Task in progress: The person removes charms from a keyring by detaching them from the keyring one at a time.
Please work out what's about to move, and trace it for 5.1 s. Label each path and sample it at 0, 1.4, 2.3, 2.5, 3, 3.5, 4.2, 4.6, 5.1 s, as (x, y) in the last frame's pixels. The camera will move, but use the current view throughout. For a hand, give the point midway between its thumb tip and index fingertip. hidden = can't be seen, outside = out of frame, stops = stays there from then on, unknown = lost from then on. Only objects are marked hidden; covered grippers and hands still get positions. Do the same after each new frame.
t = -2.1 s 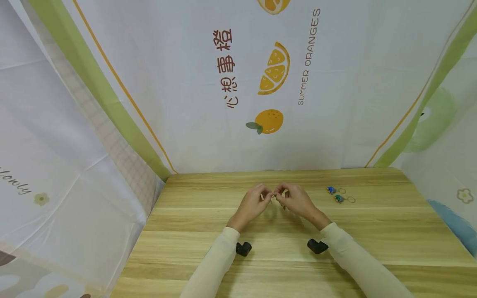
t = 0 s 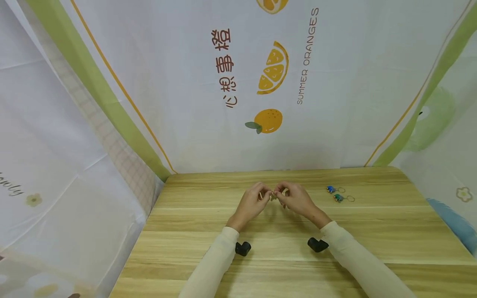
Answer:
small silver key: (271, 197) (272, 197) (272, 199) (272, 199) (272, 198) (268, 195) (260, 193) (258, 192) (255, 192)
pale blue and pink charm keychain: (282, 201) (282, 201) (278, 202) (278, 201) (277, 201) (280, 200) (285, 198) (288, 196) (295, 195)
left hand: (268, 194) (269, 194) (268, 194) (268, 194) (269, 195) (265, 190) (257, 188) (255, 188) (253, 188)
right hand: (271, 194) (271, 193) (272, 194) (272, 194) (270, 194) (275, 193) (281, 190) (285, 187) (293, 186)

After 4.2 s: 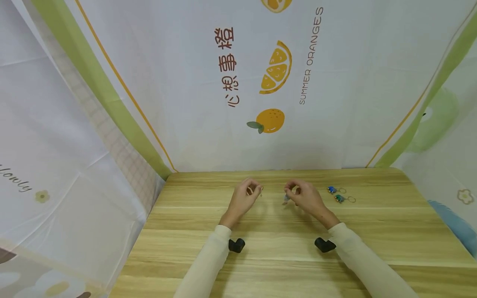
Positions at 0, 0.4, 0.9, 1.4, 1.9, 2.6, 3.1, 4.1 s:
small silver key: (261, 193) (259, 192) (256, 192) (253, 189) (252, 191) (245, 193) (242, 195) (241, 198)
pale blue and pink charm keychain: (286, 198) (289, 196) (296, 195) (308, 194) (322, 194) (334, 201) (339, 204) (341, 205)
left hand: (258, 188) (256, 188) (254, 188) (250, 186) (248, 185) (241, 186) (238, 188) (233, 195)
right hand: (282, 190) (286, 187) (294, 186) (306, 185) (321, 186) (334, 192) (342, 195) (353, 202)

